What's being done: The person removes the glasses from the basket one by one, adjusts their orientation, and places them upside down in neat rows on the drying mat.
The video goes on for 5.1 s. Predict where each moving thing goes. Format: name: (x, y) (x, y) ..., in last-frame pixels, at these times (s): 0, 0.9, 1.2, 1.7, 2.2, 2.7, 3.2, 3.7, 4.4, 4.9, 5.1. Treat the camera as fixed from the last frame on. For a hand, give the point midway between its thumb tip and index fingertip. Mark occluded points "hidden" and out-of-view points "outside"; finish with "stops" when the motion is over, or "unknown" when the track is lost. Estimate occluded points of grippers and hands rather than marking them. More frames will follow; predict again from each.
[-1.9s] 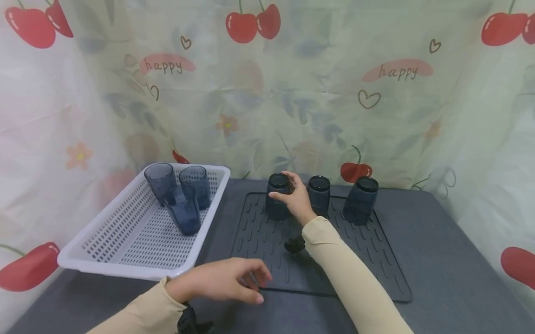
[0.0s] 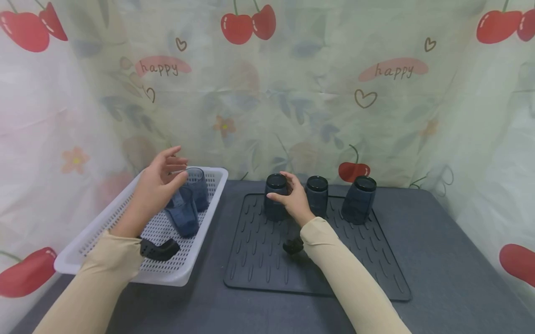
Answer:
left hand: (189, 159) (187, 177) (189, 182) (191, 187) (191, 191) (191, 194) (191, 196) (191, 196) (190, 197) (187, 196) (186, 194)

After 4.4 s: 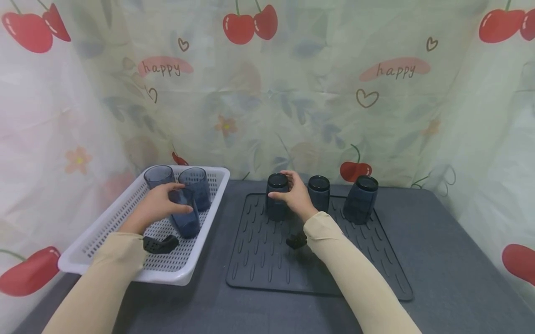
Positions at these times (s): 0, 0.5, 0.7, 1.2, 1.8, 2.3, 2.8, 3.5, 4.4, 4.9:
dark blue translucent glass: (184, 213) (180, 215) (180, 214) (176, 199) (177, 190) (204, 195) (237, 209) (254, 222) (263, 226) (269, 228)
left hand: (192, 196) (189, 195) (188, 194) (181, 181) (172, 171) (195, 180) (221, 195) (240, 208) (246, 212) (252, 222)
right hand: (275, 182) (276, 182) (276, 181) (280, 175) (289, 180) (288, 187) (279, 204) (271, 222) (279, 224) (285, 220)

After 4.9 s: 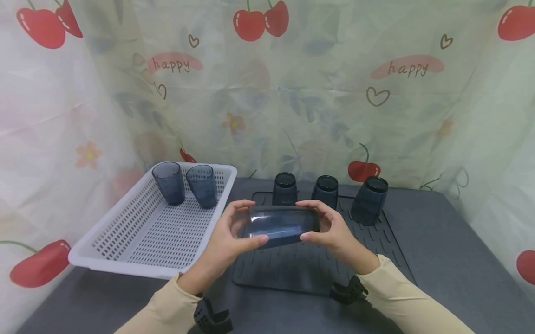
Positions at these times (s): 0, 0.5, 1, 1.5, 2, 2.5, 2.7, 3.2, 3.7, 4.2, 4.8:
dark blue translucent glass: (279, 225) (283, 228) (288, 229) (301, 227) (314, 226) (335, 224) (344, 223) (360, 225) (371, 230) (377, 233) (382, 237)
left hand: (262, 218) (273, 232) (275, 238) (263, 251) (260, 287) stops
right hand: (296, 218) (301, 208) (301, 207) (309, 205) (319, 202) (339, 201) (347, 202) (361, 203) (372, 206) (377, 209) (380, 213)

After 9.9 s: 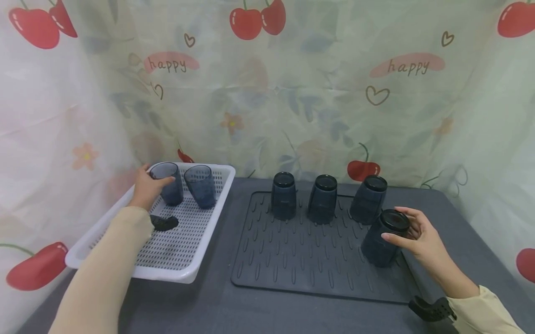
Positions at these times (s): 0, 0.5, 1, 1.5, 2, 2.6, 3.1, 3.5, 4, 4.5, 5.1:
dark blue translucent glass: (168, 184) (169, 184) (168, 184) (169, 187) (168, 192) (168, 200) (167, 202) (168, 201) (165, 193) hidden (221, 189)
left hand: (165, 170) (168, 171) (169, 172) (169, 174) (169, 177) (171, 183) (171, 185) (170, 183) (165, 173) (170, 171) (203, 182)
right hand: (385, 217) (384, 217) (385, 217) (385, 217) (385, 217) (383, 216) (383, 215) (386, 212) (388, 207) (395, 197) (380, 192)

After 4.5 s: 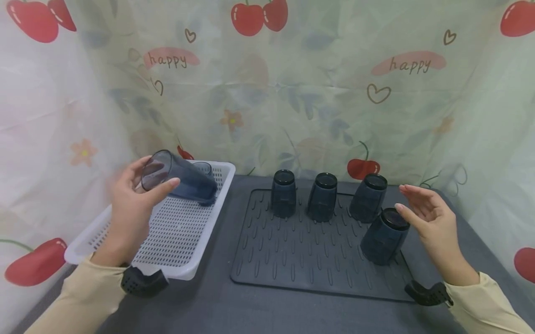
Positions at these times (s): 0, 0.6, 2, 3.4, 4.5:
dark blue translucent glass: (180, 178) (221, 184) (287, 213) (305, 221) (322, 228)
left hand: (170, 168) (204, 179) (268, 204) (279, 216) (284, 230)
right hand: (395, 196) (381, 190) (312, 214) (320, 220) (329, 207)

